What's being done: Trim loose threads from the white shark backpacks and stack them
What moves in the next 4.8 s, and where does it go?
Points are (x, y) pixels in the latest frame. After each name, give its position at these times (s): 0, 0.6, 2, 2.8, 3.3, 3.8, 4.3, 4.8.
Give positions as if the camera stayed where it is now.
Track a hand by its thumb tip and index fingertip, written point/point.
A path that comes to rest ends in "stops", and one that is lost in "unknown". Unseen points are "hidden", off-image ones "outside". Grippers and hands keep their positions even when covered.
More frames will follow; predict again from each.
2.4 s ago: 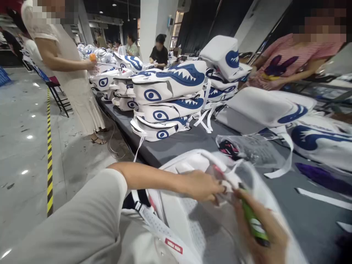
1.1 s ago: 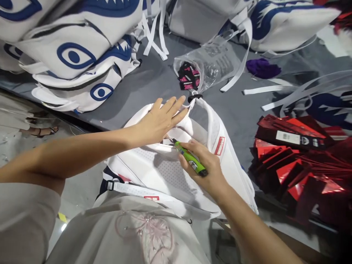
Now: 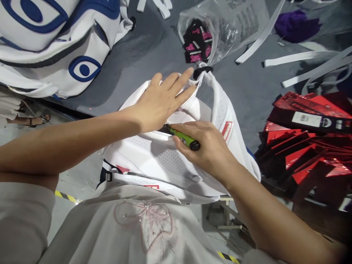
white shark backpack: (179, 143) (183, 146) (193, 159) (174, 139) (168, 156) (171, 139) (169, 136) (168, 170)
green thread trimmer: (183, 138) (182, 138) (157, 136) (156, 132) (162, 135) (189, 81) (206, 47) (215, 123)
black and pink card: hidden hidden hidden hidden hidden hidden (198, 43) (184, 102)
left hand: (183, 129)/(200, 86) (163, 129)/(188, 85) (139, 115)/(179, 84) (141, 111)/(176, 83) (133, 106)/(163, 83) (134, 112)/(171, 91) (133, 112)/(173, 89) (179, 103)/(172, 98)
right hand: (175, 136)/(170, 133) (173, 136)/(169, 131) (151, 135)/(146, 126) (151, 129)/(145, 123) (153, 136)/(151, 136) (193, 59)/(194, 52) (201, 50)/(200, 48) (217, 95)/(194, 78)

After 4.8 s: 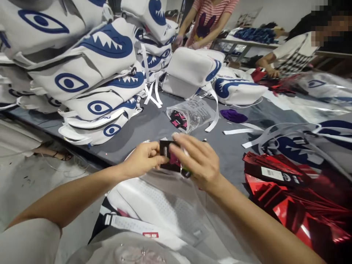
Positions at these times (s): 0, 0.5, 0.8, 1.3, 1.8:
white shark backpack: (165, 202) (167, 200) (169, 196) (161, 189) (168, 197)
green thread trimmer: (185, 167) (178, 169) (161, 177) (155, 165) (172, 174)
black and pink card: (171, 155) (162, 164) (157, 170) hidden hidden
left hand: (168, 156)/(165, 153) (138, 174)/(139, 156) (137, 177)/(134, 161) (140, 177)/(133, 155) (136, 173)/(127, 152)
right hand: (183, 154)/(173, 146) (178, 169)/(165, 163) (166, 174)/(161, 178) (157, 166)/(149, 163) (184, 175)/(178, 177)

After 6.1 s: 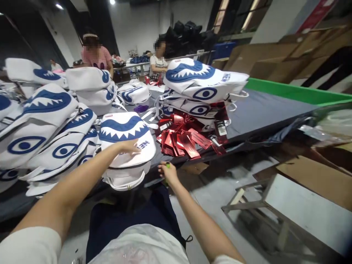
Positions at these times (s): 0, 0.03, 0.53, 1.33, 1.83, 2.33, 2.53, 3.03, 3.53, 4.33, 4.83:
white shark backpack: (125, 147) (128, 144) (133, 144) stops
green thread trimmer: (168, 166) (174, 164) (187, 129) (191, 166) (125, 198) (124, 184) (125, 186) (123, 185) (119, 186) (121, 183) (121, 182)
red hang tag: hidden hidden (182, 131) (180, 166) (110, 194) (117, 193) (117, 190) (106, 201) (110, 198) (116, 194) (117, 199)
left hand: (143, 147)/(139, 139) (145, 148)/(141, 142) (185, 122)/(184, 119) (175, 127)/(176, 131) (102, 192)/(107, 187) (110, 187)/(117, 182) (114, 186)/(119, 183) (107, 186)/(112, 186) (113, 186)/(117, 186) (118, 188)/(120, 189) (118, 187)/(119, 192)
right hand: (158, 155)/(158, 157) (165, 154)/(165, 157) (185, 130)/(183, 131) (178, 162)/(180, 167) (120, 197)/(117, 186) (124, 187)/(123, 180) (127, 185)/(126, 182) (112, 190)/(119, 193) (106, 183)/(117, 185) (113, 183)/(117, 185) (115, 182)/(117, 186)

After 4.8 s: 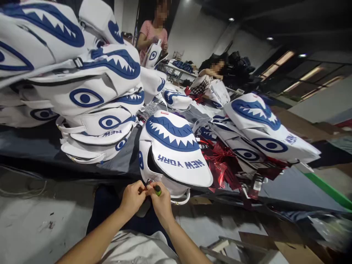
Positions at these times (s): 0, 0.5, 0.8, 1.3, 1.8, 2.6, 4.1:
white shark backpack: (172, 154) (172, 154) (172, 154) (172, 154) (172, 154) (172, 154) (161, 167)
green thread trimmer: (157, 191) (156, 192) (157, 192) (158, 192) (161, 194) (160, 194) (240, 168)
red hang tag: (145, 205) (145, 206) (145, 206) (145, 204) (148, 207) (148, 204) (228, 166)
left hand: (145, 191)/(145, 196) (143, 192)/(146, 196) (143, 190)/(145, 194) (145, 190)/(148, 195) (145, 192)/(148, 195) (144, 192)/(145, 193) (134, 159)/(123, 177)
right hand: (150, 186)/(149, 191) (149, 187)/(148, 191) (150, 187)/(149, 191) (152, 187)/(151, 192) (153, 187)/(152, 193) (154, 189)/(152, 193) (232, 165)/(229, 165)

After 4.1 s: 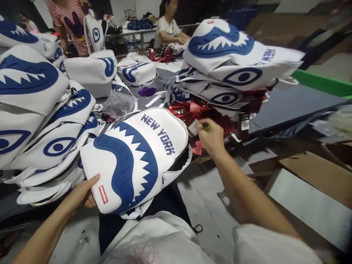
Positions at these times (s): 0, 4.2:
white shark backpack: (137, 161) (84, 62)
white shark backpack: (239, 55) (144, 165)
green thread trimmer: (205, 127) (185, 161)
left hand: (98, 174)/(98, 195) (110, 179)/(107, 170)
right hand: (197, 127)/(195, 129) (174, 155)/(171, 159)

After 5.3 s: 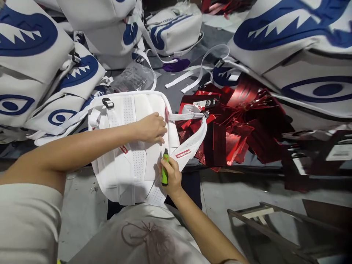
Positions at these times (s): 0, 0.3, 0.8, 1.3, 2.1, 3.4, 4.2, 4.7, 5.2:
white shark backpack: (135, 147) (135, 144) (135, 143) (135, 146) (127, 136) (126, 137) (105, 151) (143, 182) (142, 172)
green thread trimmer: (165, 168) (168, 166) (165, 166) (176, 152) (176, 141) (178, 138) (191, 187) (136, 164) (142, 166)
left hand: (164, 137)/(157, 132) (160, 127)/(151, 123) (156, 106)/(149, 105) (154, 139)/(153, 128) (157, 136)/(156, 138) (157, 137)/(155, 136) (137, 157)/(121, 146) (119, 145)/(119, 125) (133, 149)/(136, 117)
right hand: (160, 165)/(162, 159) (162, 162)/(165, 152) (159, 161)/(160, 151) (167, 146)/(168, 141) (165, 133)/(166, 137) (165, 133)/(165, 136) (153, 161)/(144, 150) (129, 162)/(122, 159) (135, 162)/(129, 159)

